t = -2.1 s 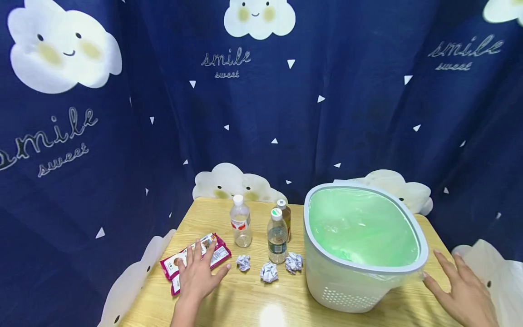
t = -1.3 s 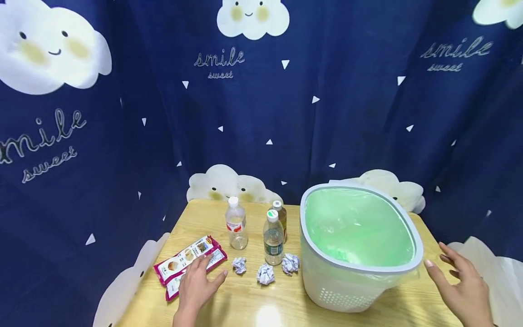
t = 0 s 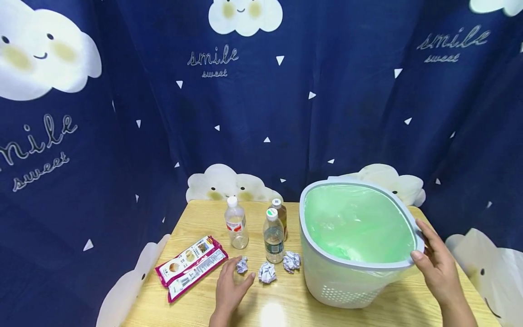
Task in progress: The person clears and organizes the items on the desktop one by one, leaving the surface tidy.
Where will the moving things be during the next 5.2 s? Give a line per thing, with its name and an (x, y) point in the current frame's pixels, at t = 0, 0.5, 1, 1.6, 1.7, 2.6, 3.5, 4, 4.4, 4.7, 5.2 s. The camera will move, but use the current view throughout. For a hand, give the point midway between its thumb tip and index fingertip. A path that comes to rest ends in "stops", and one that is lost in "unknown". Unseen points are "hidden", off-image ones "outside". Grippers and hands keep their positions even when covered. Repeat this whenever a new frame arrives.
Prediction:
crumpled paper ball: (267, 272) (267, 272) (267, 272) (267, 272) (267, 272) (267, 272) (261, 271) (261, 272) (260, 269) (260, 265) (265, 260)
left hand: (250, 265) (254, 266) (261, 271) (265, 270) (266, 270) (270, 269) (266, 270) (266, 272) (264, 267) (263, 263) (268, 258)

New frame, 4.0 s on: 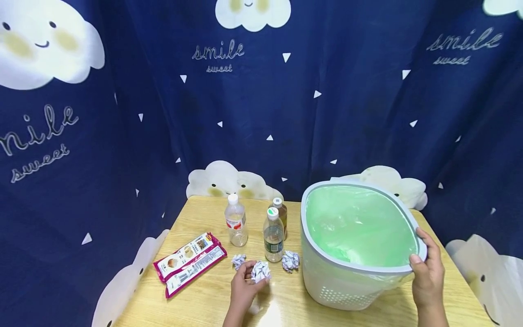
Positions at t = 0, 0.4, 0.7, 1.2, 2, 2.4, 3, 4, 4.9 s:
crumpled paper ball: (261, 272) (260, 268) (260, 264) (266, 260) (267, 245) (269, 241) (270, 227) (282, 212) (295, 190)
left hand: (265, 271) (264, 266) (263, 262) (269, 258) (270, 245) (272, 240) (273, 225) (286, 210) (297, 191)

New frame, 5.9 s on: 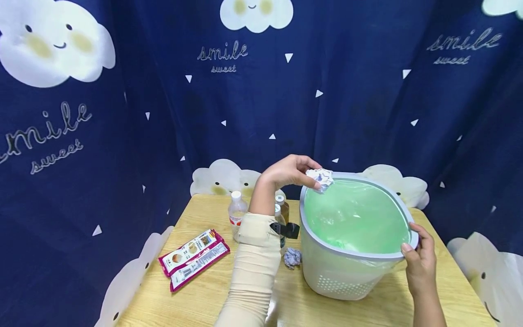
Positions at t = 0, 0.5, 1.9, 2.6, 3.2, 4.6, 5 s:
crumpled paper ball: (320, 179) (341, 178) (336, 232) hidden hidden hidden hidden
left hand: (322, 180) (343, 179) (349, 189) (350, 196) (336, 208) (297, 220) (283, 229)

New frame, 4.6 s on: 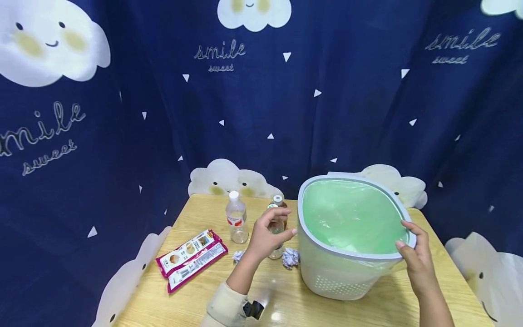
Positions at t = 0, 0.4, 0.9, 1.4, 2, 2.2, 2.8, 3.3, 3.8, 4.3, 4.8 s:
crumpled paper ball: (290, 258) (290, 258) (290, 258) (290, 258) (290, 258) (290, 258) (290, 258) (291, 257) (291, 259) (288, 260) (280, 254)
left hand: (295, 220) (281, 230) (280, 243) (284, 255) (286, 259) (285, 258) (287, 257) (291, 258) (293, 261) (289, 261) (280, 255)

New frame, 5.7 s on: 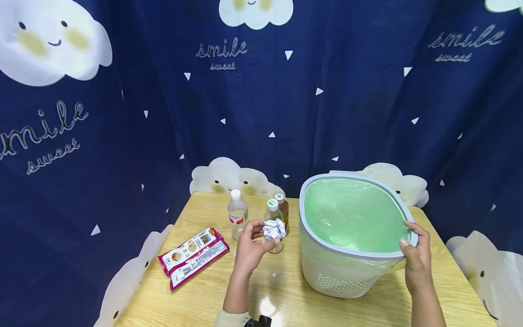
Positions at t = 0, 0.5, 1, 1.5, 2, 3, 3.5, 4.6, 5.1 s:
crumpled paper ball: (274, 230) (273, 216) (275, 204) (287, 196) (302, 193) (328, 177) (348, 175) (353, 184) hidden
left hand: (274, 230) (272, 218) (274, 205) (286, 196) (302, 193) (327, 177) (346, 174) (351, 183) (348, 178)

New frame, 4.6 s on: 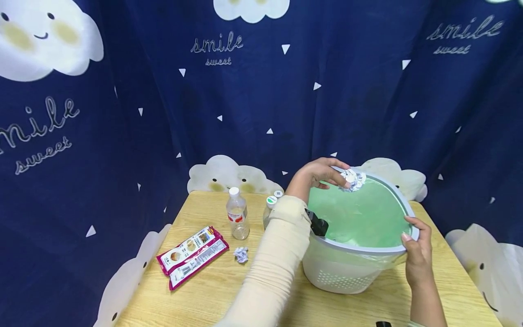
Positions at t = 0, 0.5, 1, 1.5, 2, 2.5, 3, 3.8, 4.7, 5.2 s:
left hand: (351, 178) (347, 174) (335, 183) (318, 197) (304, 210) (282, 222) (259, 228) (241, 247) stops

